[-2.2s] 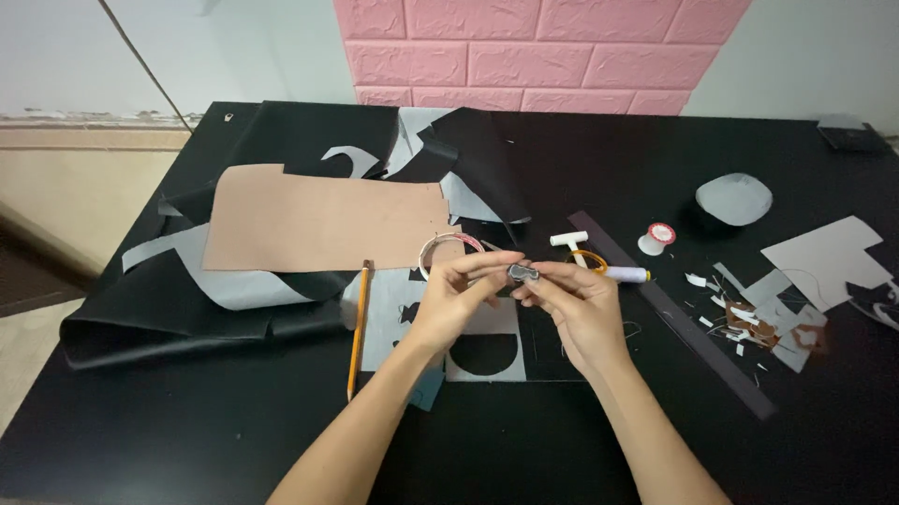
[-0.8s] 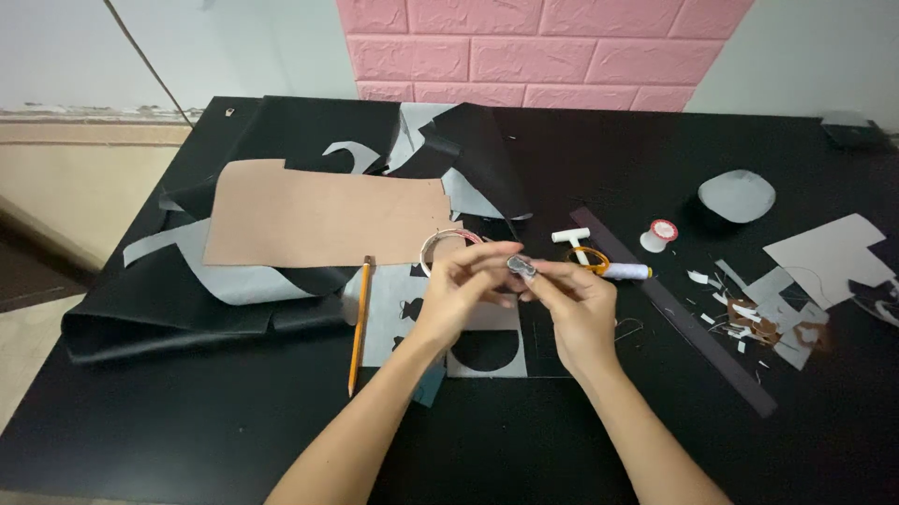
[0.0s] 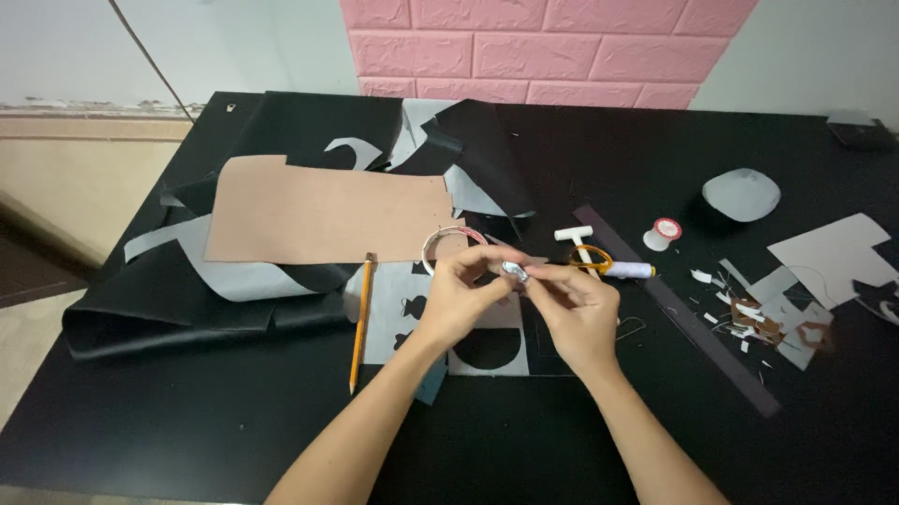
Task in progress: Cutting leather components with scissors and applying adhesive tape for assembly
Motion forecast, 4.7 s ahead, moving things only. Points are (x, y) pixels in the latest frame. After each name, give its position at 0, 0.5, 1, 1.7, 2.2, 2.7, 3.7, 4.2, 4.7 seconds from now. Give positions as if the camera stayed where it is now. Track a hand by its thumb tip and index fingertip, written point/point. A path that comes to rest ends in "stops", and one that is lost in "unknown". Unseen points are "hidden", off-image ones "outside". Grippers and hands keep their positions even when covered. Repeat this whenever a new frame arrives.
small dark stitched leather piece: (514, 271) (504, 279) (514, 268) (509, 263) (516, 259) (526, 272) (508, 289) (510, 290) (510, 302)
left hand: (523, 278)/(525, 251) (514, 283)/(515, 264) (521, 286)/(521, 241) (524, 278)/(512, 244) (516, 264)/(507, 241) (529, 281)/(528, 255) (476, 278)/(471, 271) (503, 285)/(505, 281) (498, 293)/(501, 297)
right hand: (521, 281)/(522, 267) (513, 286)/(505, 276) (521, 281)/(521, 264) (523, 273)/(521, 255) (529, 269)/(527, 256) (541, 261)/(520, 265) (519, 299)/(515, 287) (521, 298)/(518, 288) (525, 286)/(524, 300)

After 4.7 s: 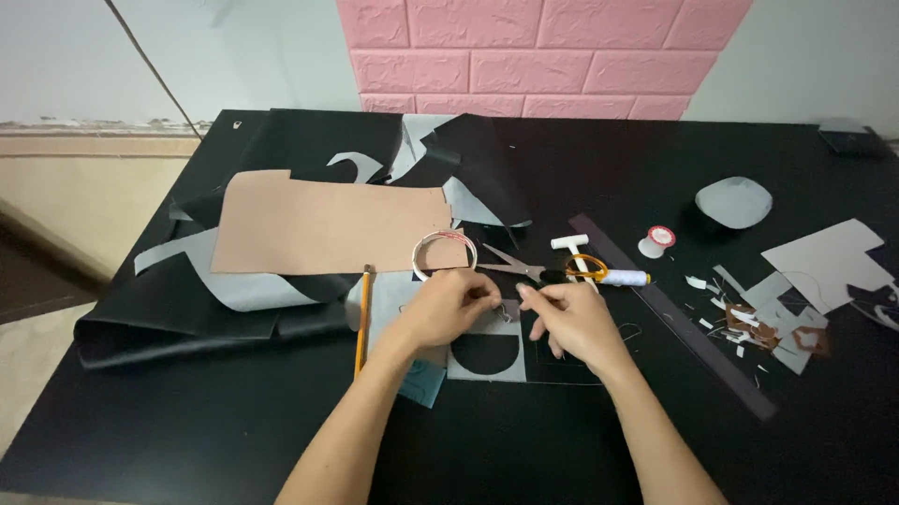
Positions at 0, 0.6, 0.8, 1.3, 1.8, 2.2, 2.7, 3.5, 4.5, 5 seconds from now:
left hand: (494, 301)/(498, 305) (498, 303)/(501, 302) (499, 300)/(506, 301) (496, 318)/(494, 312) (466, 257)/(461, 268) (475, 271)/(483, 241) (492, 321)/(493, 307) (492, 318)/(500, 292) (485, 317)/(478, 300) (477, 294)/(474, 288)
right hand: (521, 293)/(520, 307) (512, 323)/(513, 317) (511, 325)/(515, 316) (512, 319)/(515, 314) (522, 307)/(525, 301) (508, 311)/(507, 309) (520, 313)/(513, 307) (513, 319)/(521, 315) (515, 314)/(530, 255) (521, 295)/(534, 242)

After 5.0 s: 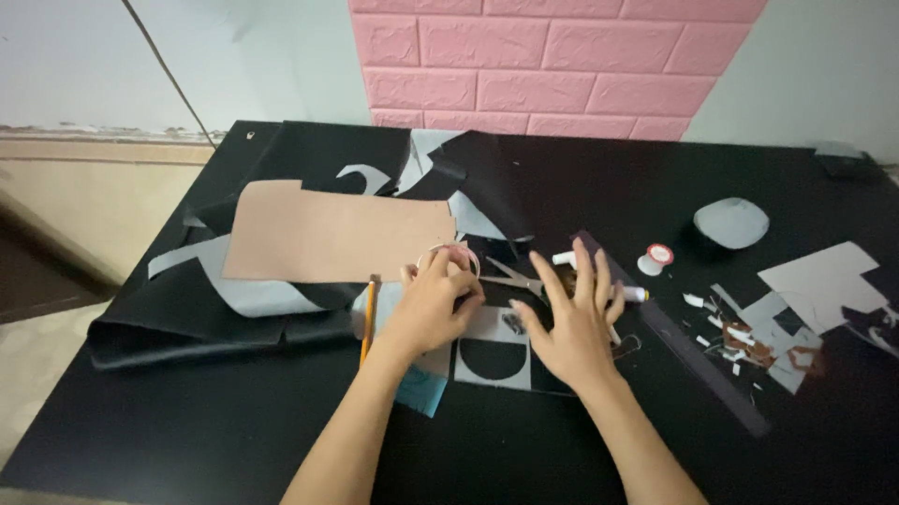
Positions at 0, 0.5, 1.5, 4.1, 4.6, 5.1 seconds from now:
small dark stitched leather piece: (513, 323) (505, 318) (502, 321) hidden (525, 358) (525, 358)
gray square with semicircle cutout: (493, 348) (493, 348) (493, 348) hidden (507, 381) (498, 385)
left hand: (478, 305)/(475, 300) (494, 326)/(493, 315) (494, 332)/(492, 306) (561, 365)/(556, 336) (505, 407)/(488, 351) (390, 330)/(396, 310)

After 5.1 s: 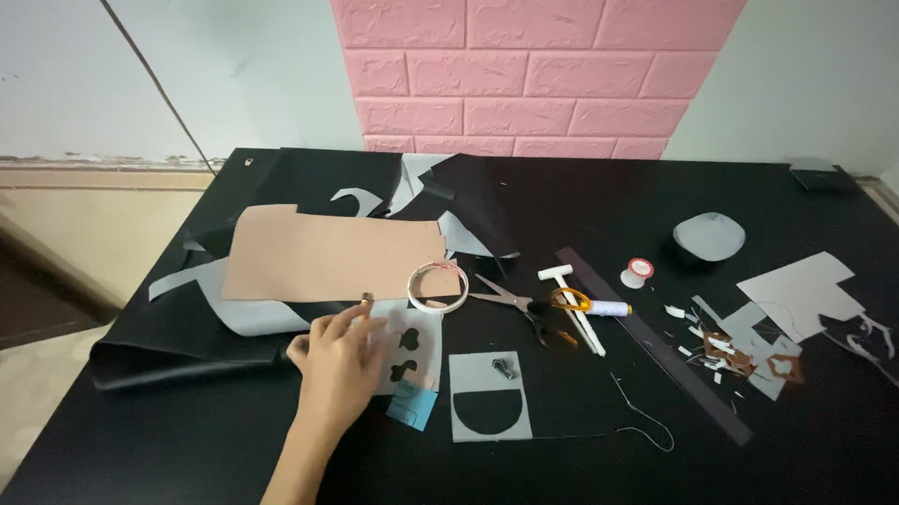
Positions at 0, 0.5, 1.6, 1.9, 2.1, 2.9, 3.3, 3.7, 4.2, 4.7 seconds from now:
gray leather sheet with two flower-shaped cutouts: (407, 351) (407, 351) (407, 351) (407, 351) (407, 351) (407, 351) (407, 351) (407, 351) (413, 347) (429, 290)
left hand: (384, 345)/(389, 325) (474, 427)/(469, 375) (482, 430)/(467, 373) (471, 408)/(465, 364) (414, 377)/(422, 362) (488, 314)/(495, 275) (493, 307)/(517, 265) (342, 242)/(352, 222) (399, 328)/(381, 314) (417, 264)/(413, 269)

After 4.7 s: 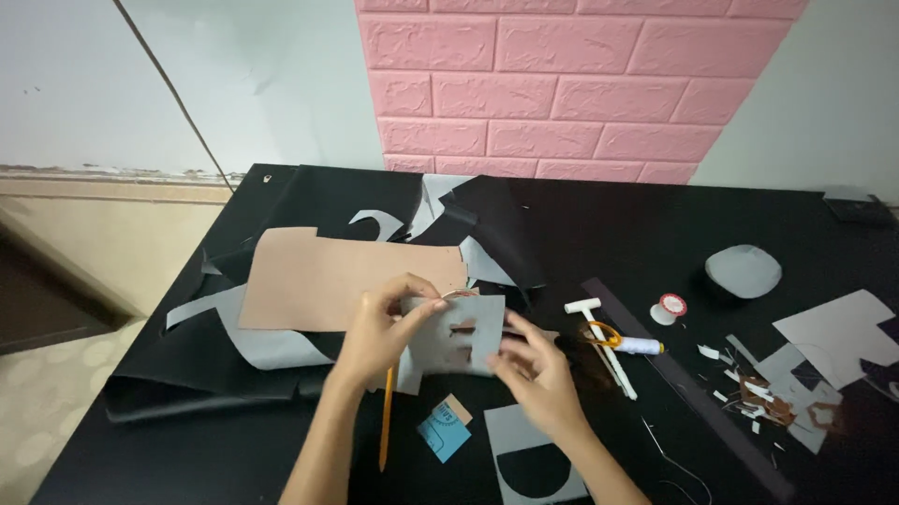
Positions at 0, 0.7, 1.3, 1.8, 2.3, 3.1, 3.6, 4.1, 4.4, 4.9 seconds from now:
gray leather sheet with two flower-shaped cutouts: (458, 334) (492, 329) (488, 338) (526, 329) (501, 325) (524, 318) (462, 312) (489, 307) (457, 286) (422, 272)
orange-handled scissors: (579, 345) (579, 345) (579, 345) (579, 345) (579, 345) (579, 345) (579, 345) (557, 361) (567, 345) (515, 363)
left hand: (444, 302)/(439, 307) (466, 332)/(473, 323) (440, 318)/(468, 317) (486, 347)/(491, 292) (488, 347)/(485, 336) (512, 374)/(503, 302) (431, 302)/(431, 296) (484, 336)/(464, 297) (469, 311)/(437, 294) (447, 280)/(392, 288)
right hand: (487, 357)/(503, 312) (531, 331)/(530, 314) (553, 320)/(527, 312) (527, 338)/(548, 303) (539, 328)/(549, 297) (525, 329)/(529, 330) (587, 348)/(571, 326) (589, 380)/(568, 329) (593, 366)/(588, 320) (523, 359)/(514, 330)

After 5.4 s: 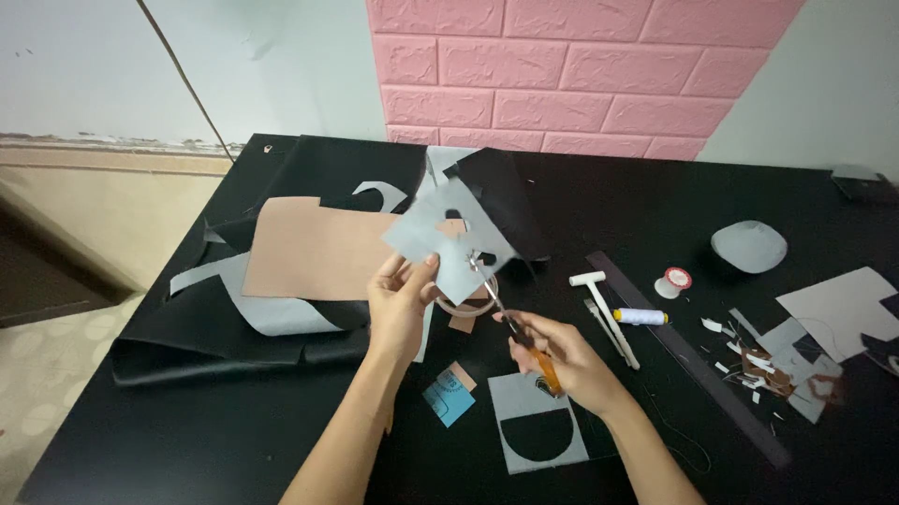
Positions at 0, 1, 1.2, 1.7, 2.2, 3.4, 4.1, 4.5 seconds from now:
gray leather sheet with two flower-shaped cutouts: (449, 240) (451, 241) (439, 232) (453, 242) (457, 247) (473, 252) (450, 247) (444, 246)
orange-handled scissors: (510, 323) (532, 300) (508, 328) (492, 321) stops
left hand: (442, 250)/(428, 234) (438, 259)/(423, 253) (440, 260)/(435, 246) (450, 264)/(445, 257) (452, 264)/(441, 260) (469, 278)/(462, 266) (441, 261)/(445, 272) (436, 257)/(440, 270)
right hand: (510, 352)/(498, 318) (529, 323)/(515, 299) (504, 345)/(488, 316) (493, 357)/(479, 313) (499, 356)/(489, 313) (495, 346)/(482, 315) (509, 352)/(484, 327) (508, 353)/(485, 322)

